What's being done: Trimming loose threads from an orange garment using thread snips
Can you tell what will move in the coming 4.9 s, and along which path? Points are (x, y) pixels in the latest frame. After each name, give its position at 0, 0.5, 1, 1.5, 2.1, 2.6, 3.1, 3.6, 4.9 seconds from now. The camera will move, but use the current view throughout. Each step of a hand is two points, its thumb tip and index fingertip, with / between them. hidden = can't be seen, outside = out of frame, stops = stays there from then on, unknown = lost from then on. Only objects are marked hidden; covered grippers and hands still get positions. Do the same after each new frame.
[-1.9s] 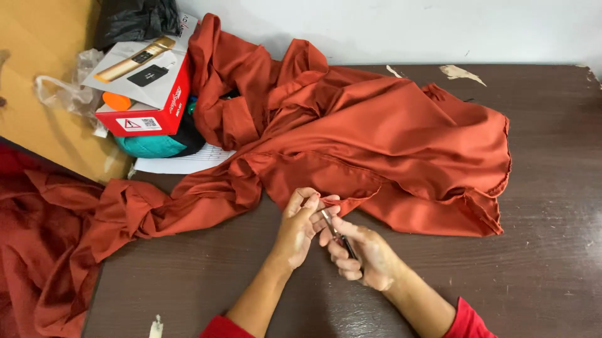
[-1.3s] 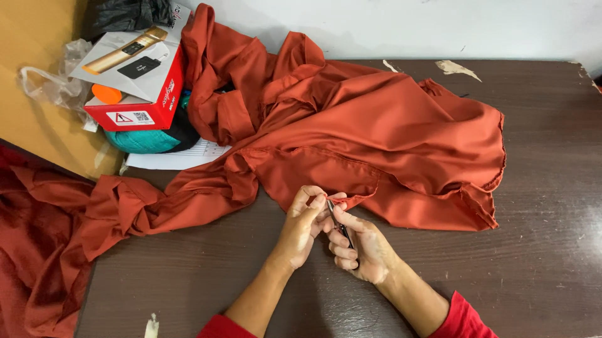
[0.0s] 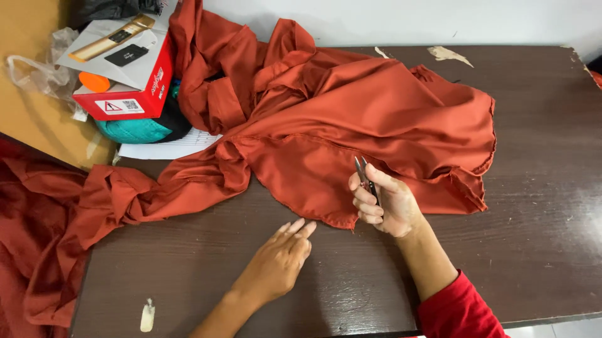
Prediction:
orange garment: (329, 127) (329, 127) (335, 122) (337, 123) (319, 138) (318, 142) (314, 138) (311, 139) (310, 141)
metal thread snips: (366, 181) (454, 167) (494, 169) (436, 171) (365, 132) (351, 196) (328, 223) (330, 231) (332, 220)
left hand: (303, 252)/(304, 253) (267, 307)/(267, 309) (318, 175)/(319, 170) (299, 147)/(295, 140) (295, 222)/(289, 204) (319, 210)/(321, 198) (300, 228)/(306, 222) (297, 217)/(303, 215) (298, 217)/(308, 214)
right hand: (368, 167)/(354, 187) (472, 151)/(429, 163) (457, 171)/(457, 162) (426, 176)/(427, 170) (362, 133)/(371, 140) (328, 198)/(326, 195) (306, 223)/(305, 218) (312, 241)/(317, 238) (321, 228)/(334, 223)

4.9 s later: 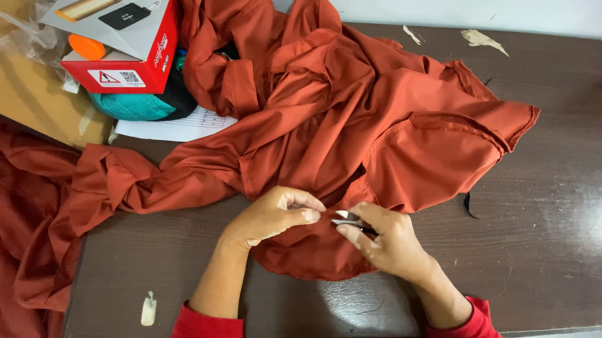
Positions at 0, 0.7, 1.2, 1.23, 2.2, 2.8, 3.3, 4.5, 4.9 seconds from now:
metal thread snips: (354, 222) (377, 203) (352, 230) (356, 229) (389, 199) (379, 212) (383, 215) (366, 214) (371, 214)
left hand: (317, 217)/(327, 213) (323, 210)/(334, 200) (326, 231)/(337, 208) (326, 231)/(337, 207) (354, 206)/(351, 189) (348, 218)/(353, 204) (343, 214)/(351, 197) (346, 212)/(349, 199) (348, 212)/(350, 198)
right hand: (342, 230)/(355, 225) (353, 201)/(347, 198) (340, 229)/(338, 219) (341, 231)/(339, 223) (363, 194)/(361, 186) (360, 211)/(359, 209) (354, 215)/(361, 210) (359, 218)/(363, 208) (355, 226)/(362, 208)

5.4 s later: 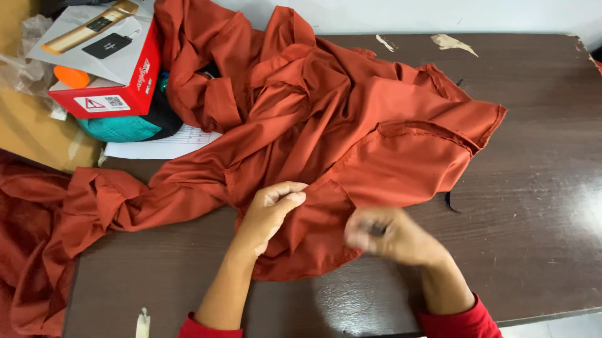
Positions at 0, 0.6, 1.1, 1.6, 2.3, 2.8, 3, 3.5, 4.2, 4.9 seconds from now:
orange garment: (312, 136) (313, 133) (308, 135) (317, 131) (322, 135) (326, 77) (319, 109) (313, 130) (309, 131) (309, 140)
metal thread snips: (375, 228) (383, 232) (360, 204) (403, 189) (470, 148) outside (557, 65) (471, 236) (464, 304) (370, 220)
small dark fabric scrap: (449, 201) (449, 201) (449, 201) (449, 201) (449, 201) (449, 201) (449, 201) (439, 215) (448, 263) (448, 263)
left hand: (307, 196)/(309, 185) (276, 177)/(280, 168) (309, 195)/(306, 176) (304, 205)/(299, 168) (223, 168)/(220, 148) (84, 65)/(98, 67) (151, 98)/(166, 57) (198, 178)/(196, 142) (325, 219)/(326, 216) (325, 221)/(334, 213)
right hand: (345, 243)/(339, 236) (356, 249)/(357, 257) (340, 214)/(344, 215) (378, 191)/(375, 196) (477, 147)/(471, 151) outside (532, 64)/(519, 64) (462, 232)/(445, 217) (441, 299)/(417, 278) (332, 231)/(334, 206)

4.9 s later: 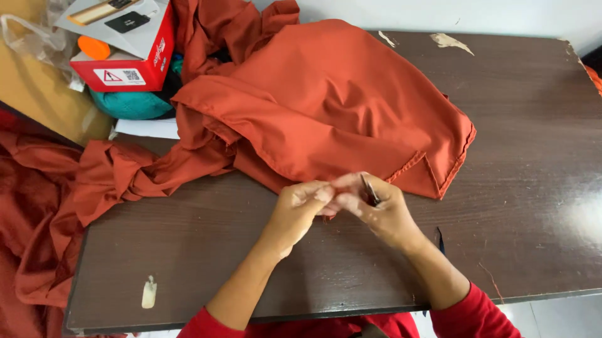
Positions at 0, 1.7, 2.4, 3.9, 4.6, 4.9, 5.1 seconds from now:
orange garment: (315, 117) (289, 99) (297, 97) stops
metal thread snips: (371, 192) hidden (343, 169) (331, 174) (338, 178) (336, 186) (331, 233)
left hand: (329, 192)/(337, 186) (280, 141)/(287, 133) (307, 166)/(311, 147) (298, 166)/(303, 155) (304, 168)/(309, 157) (312, 175)/(318, 162) (303, 168)/(309, 158)

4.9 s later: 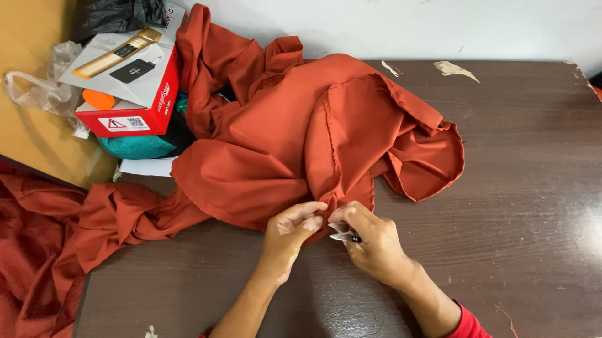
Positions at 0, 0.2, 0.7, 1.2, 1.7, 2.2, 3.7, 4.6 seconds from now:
metal thread snips: (345, 234) (341, 291) (337, 220) (335, 256) (374, 237) (349, 227) stops
left hand: (319, 221)/(325, 206) (310, 213)/(316, 201) (303, 209)/(306, 199) (311, 213)/(309, 201) (311, 214)/(308, 203) (315, 217)/(314, 205) (324, 225)/(319, 209) (316, 218)/(309, 207)
right hand: (348, 234)/(334, 228) (330, 293)/(332, 294) (328, 227)/(331, 220) (325, 257)/(321, 251) (356, 247)/(358, 262) (341, 233)/(334, 230) (336, 225)/(334, 221) (337, 229)/(341, 223)

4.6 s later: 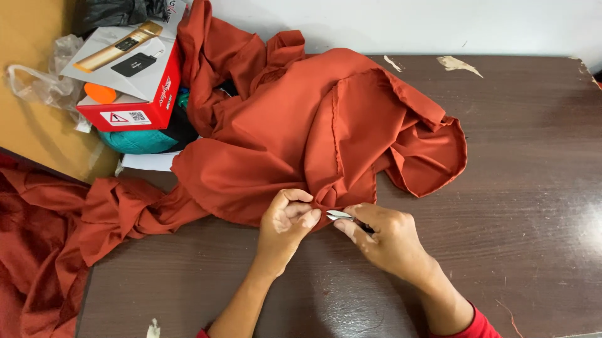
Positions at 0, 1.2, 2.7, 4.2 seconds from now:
metal thread snips: (349, 220) (372, 212) (342, 247) (384, 197)
left hand: (317, 213)/(311, 202) (301, 200)/(306, 197) (314, 211)/(314, 200) (305, 207)/(306, 192)
right hand: (338, 224)/(343, 218) (343, 211)/(340, 202) (325, 266)/(332, 250) (355, 206)/(355, 202)

